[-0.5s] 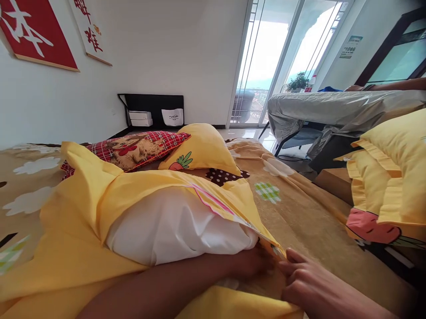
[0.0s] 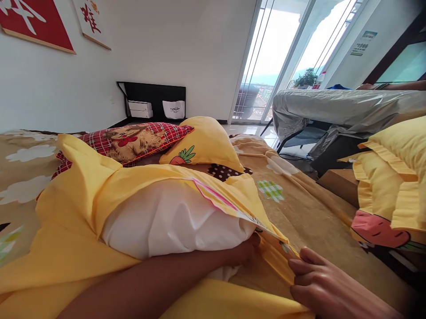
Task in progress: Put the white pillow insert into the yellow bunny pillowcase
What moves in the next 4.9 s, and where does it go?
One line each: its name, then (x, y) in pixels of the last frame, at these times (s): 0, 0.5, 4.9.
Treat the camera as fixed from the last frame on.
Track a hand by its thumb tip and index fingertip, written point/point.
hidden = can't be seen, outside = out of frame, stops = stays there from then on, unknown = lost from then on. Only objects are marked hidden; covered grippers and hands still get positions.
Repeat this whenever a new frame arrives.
yellow bunny pillowcase: (150, 244) (147, 242) (142, 270)
white pillow insert: (176, 224) (173, 224) (105, 220)
right hand: (293, 291)/(309, 318) (293, 292)/outside (297, 305)/(290, 303)

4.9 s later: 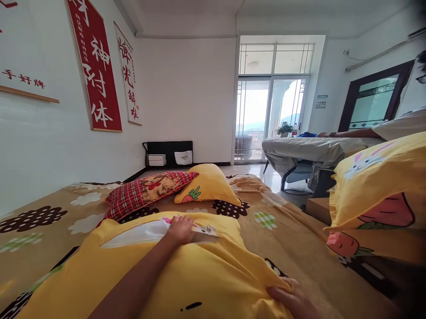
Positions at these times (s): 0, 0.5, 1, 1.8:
yellow bunny pillowcase: (170, 266) (166, 277) (160, 281) (147, 277)
white pillow insert: (148, 233) (144, 241) (162, 238) (152, 238)
left hand: (192, 236)/(194, 221) (186, 228)/(191, 222) (228, 283)/(228, 275) (205, 261)/(206, 250)

